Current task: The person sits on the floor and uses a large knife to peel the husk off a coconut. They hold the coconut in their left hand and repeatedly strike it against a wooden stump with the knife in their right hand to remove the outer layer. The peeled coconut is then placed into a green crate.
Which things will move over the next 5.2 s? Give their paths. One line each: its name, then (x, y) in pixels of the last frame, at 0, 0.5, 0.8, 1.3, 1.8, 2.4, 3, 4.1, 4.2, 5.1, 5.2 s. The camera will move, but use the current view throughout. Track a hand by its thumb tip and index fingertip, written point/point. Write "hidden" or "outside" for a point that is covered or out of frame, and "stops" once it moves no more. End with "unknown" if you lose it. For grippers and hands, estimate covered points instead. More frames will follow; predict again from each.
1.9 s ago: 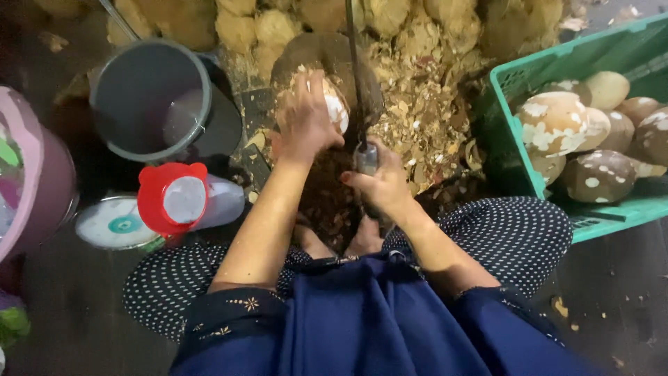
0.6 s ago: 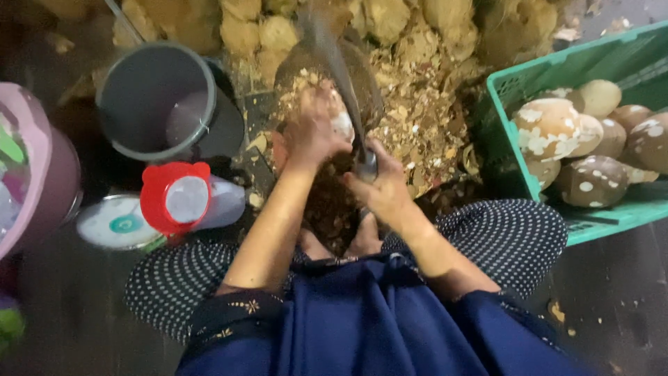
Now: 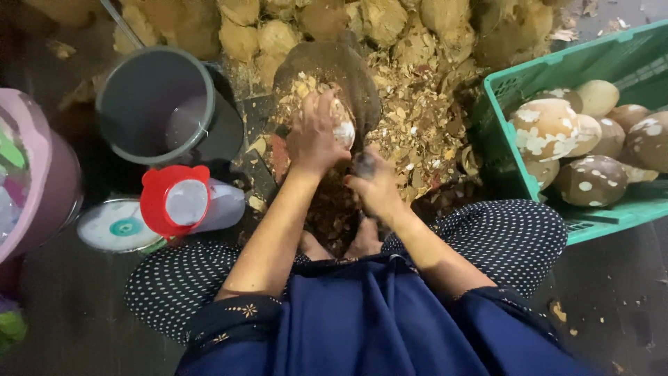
large curved knife: (357, 120) (387, 114) (353, 129) (362, 130) (358, 122) (359, 125) (357, 118) (357, 126) (356, 116) stops
left hand: (346, 150)/(334, 91) (342, 151)/(334, 97) (343, 153)/(328, 103) (343, 149)/(331, 97) (336, 143)/(334, 95) (339, 148)/(330, 98) (337, 149)/(336, 101) (337, 152)/(327, 97) (336, 146)/(331, 94) (331, 143)/(333, 98) (332, 135)/(333, 95)
right hand: (339, 182)/(348, 171) (343, 181)/(356, 179) (347, 191)/(351, 187) (352, 186)/(361, 182) (347, 176)/(353, 176) (350, 181)/(355, 172) (346, 182)/(351, 173) (348, 186)/(352, 176) (350, 184)/(353, 173) stops

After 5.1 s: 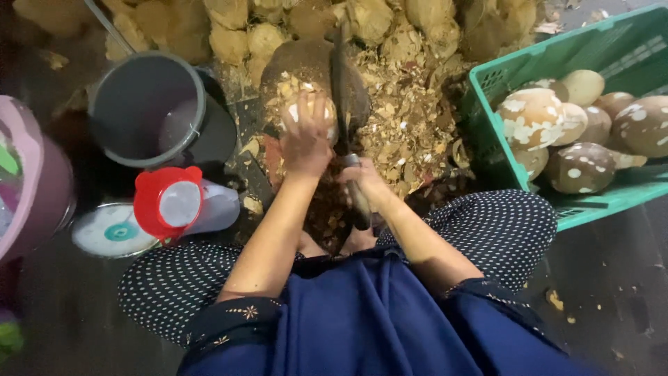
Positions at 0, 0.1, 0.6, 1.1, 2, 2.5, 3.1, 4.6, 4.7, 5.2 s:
partly peeled coconut: (310, 119) (313, 117) (310, 122) (307, 116) (304, 121) (310, 117) (312, 115) (310, 109) (310, 104) (308, 103)
large curved knife: (343, 115) (342, 114) (312, 105) (329, 101) (344, 118) (343, 117) (338, 106) (342, 108) (348, 91) (347, 86)
left hand: (321, 140)/(320, 95) (321, 132)/(319, 92) (347, 146)/(313, 101) (338, 139)/(315, 93) (335, 145)/(300, 96) (338, 140)/(307, 87) (331, 125)/(317, 87) (336, 132)/(310, 78) (341, 130)/(312, 79) (329, 130)/(308, 75)
right hand: (338, 176)/(339, 175) (337, 175)/(339, 172) (327, 179)/(333, 159) (338, 174)/(345, 153) (334, 173)/(342, 167) (326, 174)/(332, 159) (331, 171)/(338, 157) (327, 166)/(334, 162) (333, 161)/(337, 144) (332, 160)/(340, 144)

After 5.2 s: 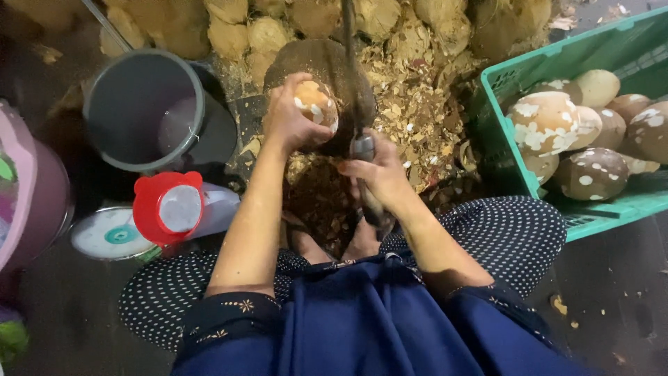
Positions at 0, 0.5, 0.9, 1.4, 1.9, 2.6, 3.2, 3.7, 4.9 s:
partly peeled coconut: (311, 108) (312, 108) (314, 104) (304, 117) (304, 119) (306, 118) (261, 127) (164, 167) (130, 211)
large curved knife: (354, 94) (348, 97) (348, 108) (340, 118) (326, 107) (341, 129) (334, 108) (280, 194) (247, 177)
left hand: (333, 135)/(311, 78) (338, 136)/(317, 83) (337, 136)/(319, 75) (323, 126)/(289, 81) (324, 125)/(297, 84) (341, 131)/(312, 91) (240, 120)/(250, 114) (135, 174)/(132, 151) (128, 198)/(105, 182)
right hand: (337, 171)/(345, 154) (341, 165)/(346, 162) (337, 168)/(341, 165) (336, 185)/(343, 176) (326, 190)/(337, 167) (337, 187)/(340, 183) (337, 188)/(336, 175) (323, 240)/(326, 227) (302, 212)/(300, 184)

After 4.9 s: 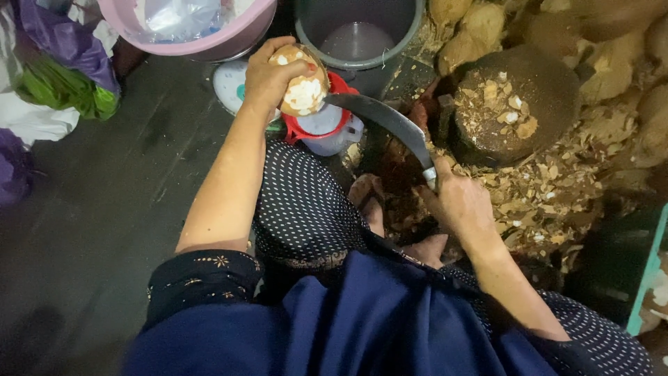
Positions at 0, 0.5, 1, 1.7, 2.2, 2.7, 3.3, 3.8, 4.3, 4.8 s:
large curved knife: (402, 127) (404, 127) (403, 126) (398, 141) (395, 140) (400, 134) (392, 149) (390, 150) (388, 149) (394, 130)
left hand: (310, 70)/(297, 43) (306, 68)/(298, 50) (296, 62)/(294, 63) (293, 74)/(294, 43) (300, 71)/(295, 51) (297, 68)/(291, 60) (295, 80)/(296, 42) (303, 83)/(298, 40) (306, 86)/(299, 40) (284, 63)/(280, 56)
right hand: (422, 191)/(439, 168) (422, 192)/(436, 155) (422, 191)/(435, 153) (418, 203)/(426, 172) (414, 196)/(423, 169) (425, 191)/(428, 166) (416, 207)/(414, 178) (407, 204)/(411, 179) (410, 196)/(407, 187) (412, 186)/(420, 154)

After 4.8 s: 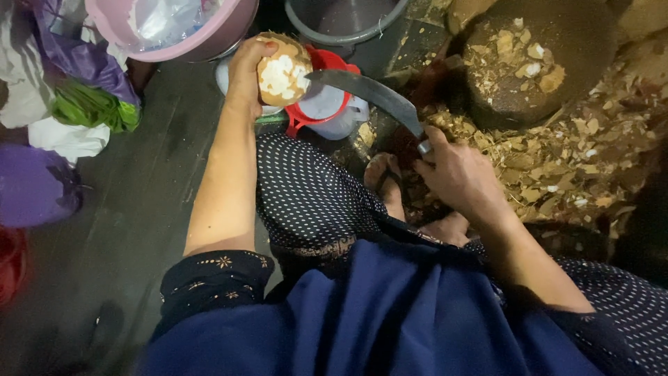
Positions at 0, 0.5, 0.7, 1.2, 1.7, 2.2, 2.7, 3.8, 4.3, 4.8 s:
large curved knife: (395, 104) (398, 113) (395, 116) (383, 133) (376, 141) (375, 141) (375, 141) (375, 138) (371, 139) (371, 123)
left hand: (272, 51)/(270, 44) (271, 52)/(286, 55) (270, 52)/(285, 55) (274, 55)/(266, 33) (281, 57)/(263, 26) (283, 56)/(262, 26) (282, 58)/(261, 25) (282, 57)/(260, 27) (282, 59)/(260, 30) (296, 59)/(263, 28)
right hand: (419, 163)/(426, 126) (424, 170)/(430, 135) (418, 171)/(426, 137) (402, 184)/(408, 170) (398, 188)/(398, 177) (399, 186)/(397, 176) (398, 186)/(398, 178) (395, 185)/(396, 177) (394, 186)/(394, 176) (395, 168)/(400, 161)

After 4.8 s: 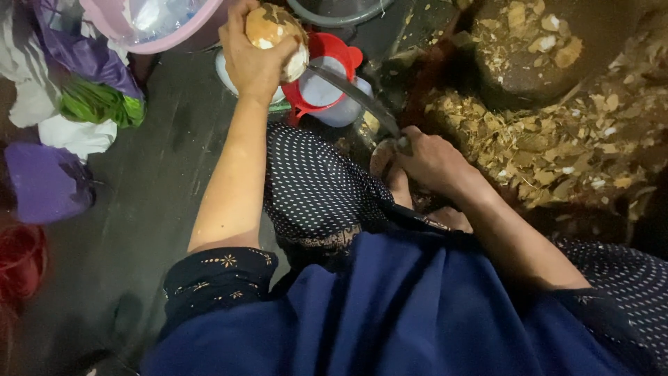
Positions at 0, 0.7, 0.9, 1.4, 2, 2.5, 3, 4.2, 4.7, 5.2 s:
partly peeled coconut: (274, 44) (275, 44) (274, 40) (271, 37) (272, 30) (271, 21) (266, 37) (267, 37) (270, 36) (271, 32)
large curved knife: (374, 108) (373, 99) (374, 97) (374, 99) (378, 96) (379, 91) (367, 105) stops
left hand: (293, 43)/(257, 11) (298, 35)/(262, 2) (297, 30)/outside (296, 26)/outside (298, 19)/outside (296, 12)/outside (295, 29)/outside (297, 29)/outside (300, 30)/outside (300, 26)/outside
right hand: (400, 154)/(405, 145) (398, 151)/(404, 139) (397, 144)/(405, 137) (403, 154)/(402, 141) (401, 148)/(403, 139) (408, 143)/(403, 130) (389, 153)/(393, 142) (384, 151)/(386, 142) (383, 152)/(387, 144) (389, 150)/(388, 145)

